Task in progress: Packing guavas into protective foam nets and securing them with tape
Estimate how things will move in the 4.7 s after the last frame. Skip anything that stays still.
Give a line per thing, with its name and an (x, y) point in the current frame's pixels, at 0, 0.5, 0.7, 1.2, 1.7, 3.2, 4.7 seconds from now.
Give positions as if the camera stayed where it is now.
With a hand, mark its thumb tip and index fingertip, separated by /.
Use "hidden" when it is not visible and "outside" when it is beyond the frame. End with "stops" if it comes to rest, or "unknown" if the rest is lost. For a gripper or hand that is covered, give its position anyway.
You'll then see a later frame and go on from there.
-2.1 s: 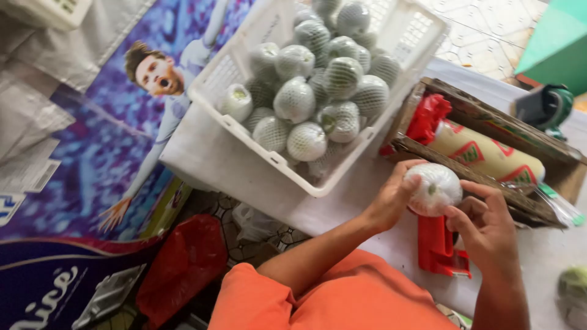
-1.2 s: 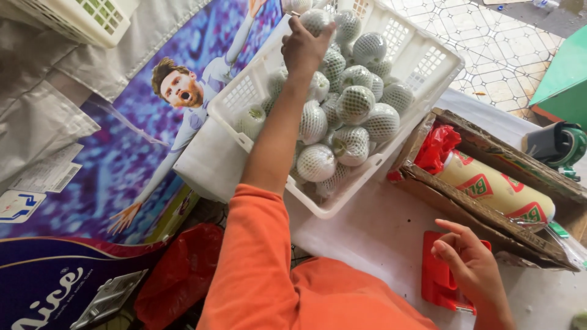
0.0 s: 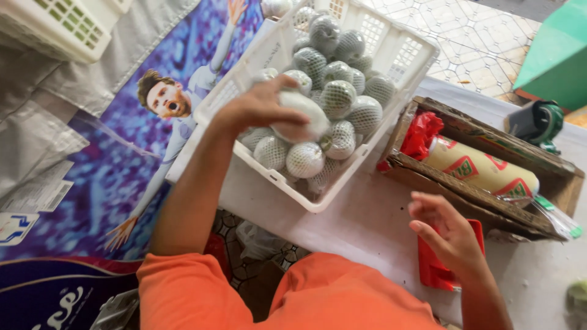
guava in white foam net: (301, 117) (464, 194) (475, 204) (495, 212) (515, 219) (501, 233) (510, 235)
left hand: (309, 124)/(304, 92) (445, 187)/(453, 144) (438, 186)/(461, 169) (474, 187)/(477, 180) (498, 192)/(491, 194) (483, 200)/(483, 200) (473, 197)/(486, 201)
right hand: (415, 225)/(415, 198) (405, 218)/(455, 169) (408, 226)/(457, 179) (419, 227)/(459, 188) (429, 233)/(478, 192) (424, 249)/(464, 213) (428, 257)/(479, 216)

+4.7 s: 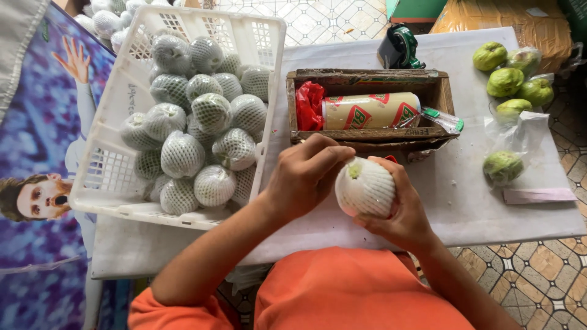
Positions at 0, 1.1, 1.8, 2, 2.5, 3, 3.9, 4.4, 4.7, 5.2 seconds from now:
guava in white foam net: (365, 188) (370, 208) (374, 206) (358, 193) (363, 173) (379, 198) (364, 187) (372, 175) (375, 175) (355, 138)
left hand: (344, 157)/(355, 156) (355, 164)/(361, 162) (364, 171)/(373, 169) (347, 161)/(358, 158) (354, 148)/(363, 146) (368, 170)/(376, 166) (346, 161)/(352, 159) (354, 176)/(358, 166) (361, 183)/(341, 158) (347, 157)/(336, 124)
right hand: (350, 221)/(373, 162) (403, 168)/(354, 169) (394, 183)/(370, 163) (404, 187)/(368, 170) (371, 200)/(381, 151) (399, 184)/(382, 153) (376, 218)/(382, 161) (350, 191)/(391, 166) (353, 200)/(405, 171) (448, 219)/(416, 193)

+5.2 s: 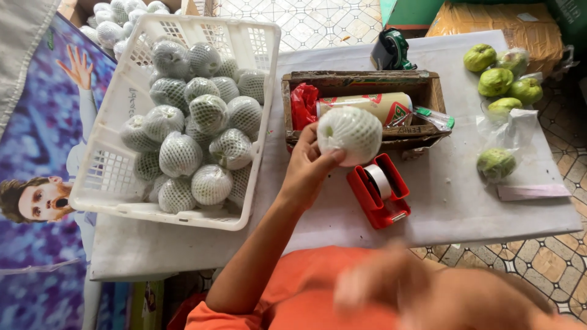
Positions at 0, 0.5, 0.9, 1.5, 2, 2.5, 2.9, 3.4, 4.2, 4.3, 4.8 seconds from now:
guava in white foam net: (349, 136) (365, 120) (381, 139) (390, 155) (385, 151) (386, 142) (391, 144) (388, 146) (381, 145) (382, 145) (375, 143)
left hand: (342, 153)/(331, 123) (374, 144)/(334, 106) (395, 160)/(359, 130) (402, 176)/(368, 142) (397, 171)/(365, 139) (389, 156)/(362, 121) (405, 165)/(377, 120) (402, 169)/(374, 121) (376, 147)/(363, 124) (376, 148)/(364, 125) (384, 163)/(357, 127)
right hand: (438, 209)/(407, 184) outside (414, 200)/(411, 201) (401, 209)/(400, 216) (399, 220)/(399, 225) (401, 228)/(398, 226) (433, 190)/(426, 169) (398, 159)/(405, 147) (382, 161)/(410, 145) (382, 160)/(415, 146) (418, 148)/(407, 128)

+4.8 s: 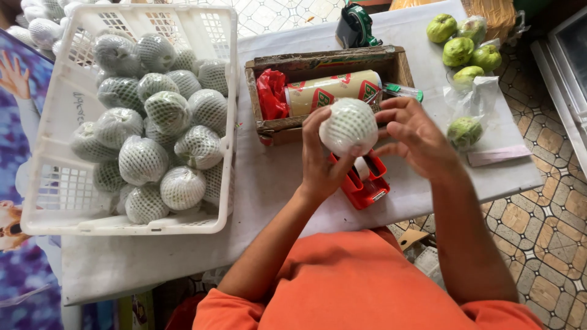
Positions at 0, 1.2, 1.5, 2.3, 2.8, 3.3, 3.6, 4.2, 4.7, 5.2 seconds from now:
guava in white foam net: (349, 127) (359, 158) (360, 158) (359, 157) (358, 161) (351, 170) (351, 163) (350, 167) (356, 172) (359, 179)
left hand: (359, 147)/(328, 112) (349, 153)/(343, 130) (345, 136)/(347, 134) (354, 164)/(350, 118) (338, 137)/(346, 135) (332, 159)/(345, 161) (327, 138)/(336, 135) (332, 131)/(342, 130) (336, 136)/(345, 137) (344, 146)/(356, 147)
right hand: (392, 128)/(379, 108) (353, 188)/(373, 125) (354, 188)/(371, 127) (350, 185)/(371, 130) (348, 185)/(364, 132) (354, 191)/(348, 139) (339, 187)/(360, 135) (364, 180)/(354, 138) (398, 140)/(354, 132) (382, 144)/(368, 153)

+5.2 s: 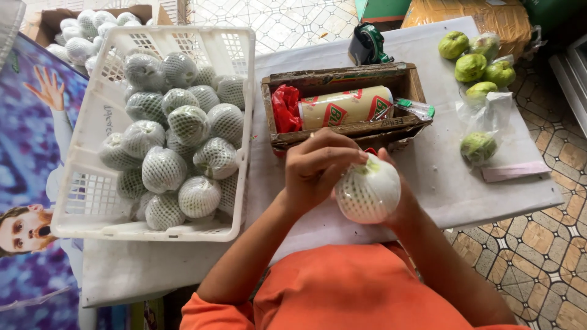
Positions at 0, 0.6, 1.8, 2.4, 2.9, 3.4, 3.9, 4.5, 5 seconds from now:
guava in white foam net: (368, 189) (369, 190) (369, 159) (363, 151) (368, 150) (366, 151) (359, 149) (363, 146) (369, 143)
left hand: (352, 157)/(364, 157) (354, 174)/(366, 169) (350, 157)/(357, 133) (358, 157)/(350, 141) (376, 166)/(349, 140) (376, 167)/(347, 140) (361, 160)/(342, 141) (366, 157)/(350, 123) (384, 163)/(352, 119)
right hand: (391, 155)/(377, 164) (388, 161)/(356, 164) (355, 190)/(396, 147) (399, 181)/(404, 162) (373, 195)/(374, 201) (392, 210)/(389, 216) (389, 210)/(386, 217) (400, 213)/(394, 212) (398, 173)/(398, 132)

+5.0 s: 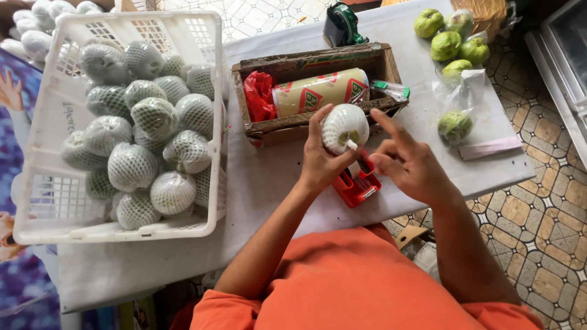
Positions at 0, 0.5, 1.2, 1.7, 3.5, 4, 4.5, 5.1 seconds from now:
guava in white foam net: (346, 128) (341, 132) (339, 140) (325, 147) (42, 98) (70, 109) stops
guava in white foam net: (202, 79) (202, 79) (202, 79) (202, 79) (202, 79) (213, 74) (184, 38) (268, 90)
left hand: (361, 148)/(328, 104) (354, 155)/(327, 107) (336, 151)/(322, 115) (320, 153)/(308, 121) (89, 85)/(37, 65) (234, 61)/(224, 61) (214, 56)/(179, 25) (277, 136)/(251, 49)
right hand: (374, 158)/(372, 115) (351, 147)/(347, 109) (351, 152)/(350, 122) (346, 148)/(340, 130) unknown

